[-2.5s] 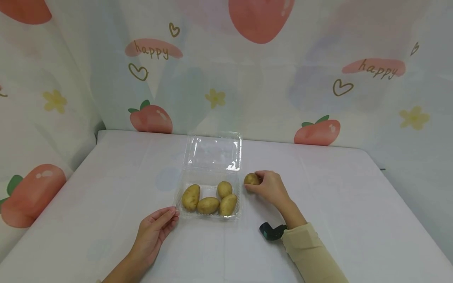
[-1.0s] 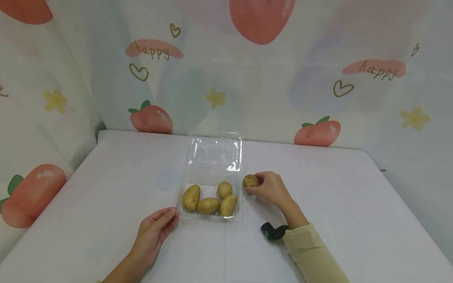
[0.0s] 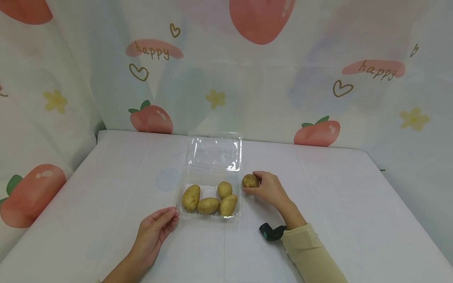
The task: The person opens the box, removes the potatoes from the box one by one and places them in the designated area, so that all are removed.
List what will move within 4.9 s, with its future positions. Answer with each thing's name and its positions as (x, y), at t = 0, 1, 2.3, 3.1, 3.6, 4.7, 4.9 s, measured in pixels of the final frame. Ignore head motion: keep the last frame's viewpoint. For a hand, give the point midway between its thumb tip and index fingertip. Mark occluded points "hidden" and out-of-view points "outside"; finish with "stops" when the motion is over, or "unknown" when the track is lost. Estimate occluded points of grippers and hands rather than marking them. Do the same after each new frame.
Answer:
right hand: (257, 181) (249, 176) (231, 182) (230, 193) (230, 193) stops

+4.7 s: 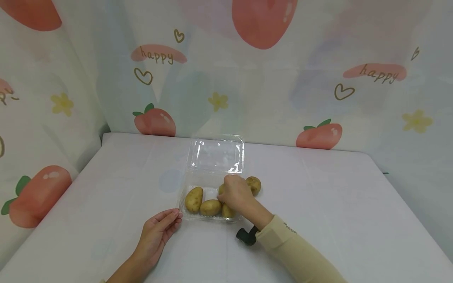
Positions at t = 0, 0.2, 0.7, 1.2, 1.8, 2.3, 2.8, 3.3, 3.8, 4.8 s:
small pale yellow potato: (224, 191) (223, 189) (223, 187) (226, 184) (232, 181) (238, 179) (248, 175) (261, 174) (269, 176) (270, 184)
right hand: (230, 194) (229, 192) (228, 185) (231, 182) (238, 180) (243, 179) (254, 174) (266, 173) (274, 175) (276, 181)

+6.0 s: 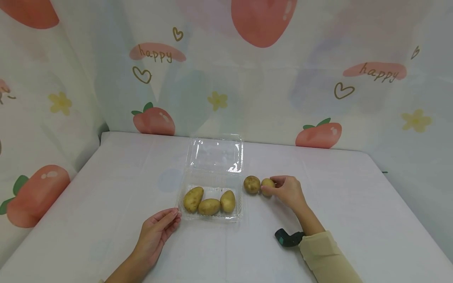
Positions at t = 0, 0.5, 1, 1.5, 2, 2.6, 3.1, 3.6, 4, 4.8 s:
right hand: (274, 183) (274, 183) (274, 183) (274, 183) (276, 182) (273, 178) (265, 179) (253, 183) (245, 186) (236, 189)

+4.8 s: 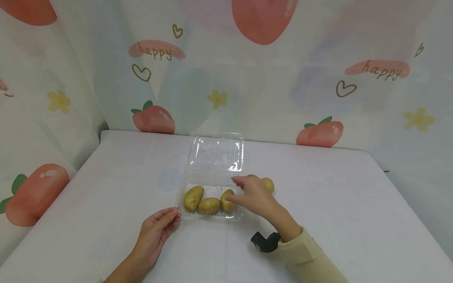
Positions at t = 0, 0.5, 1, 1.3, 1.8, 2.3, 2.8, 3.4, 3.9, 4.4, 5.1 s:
oval yellow potato: (228, 200) (228, 200) (228, 200) (228, 200) (228, 200) (226, 201) (226, 200) (228, 193) (233, 191) (243, 185) (258, 179)
right hand: (237, 188) (235, 191) (234, 193) (234, 200) (235, 205) (235, 208) (236, 207) (236, 199) (239, 198) (246, 189) (262, 181)

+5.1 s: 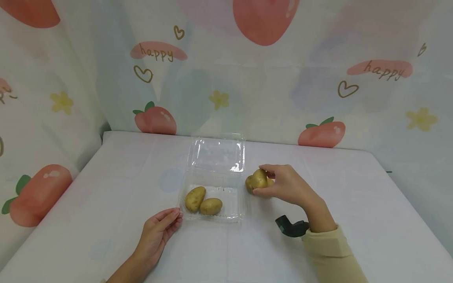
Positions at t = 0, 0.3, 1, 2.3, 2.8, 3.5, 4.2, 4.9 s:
oval yellow potato: (260, 180) (265, 179) (277, 178) (286, 185) (283, 188) stops
right hand: (263, 181) (270, 180) (282, 179) (290, 184) (289, 186) (287, 187) (286, 188) (288, 184)

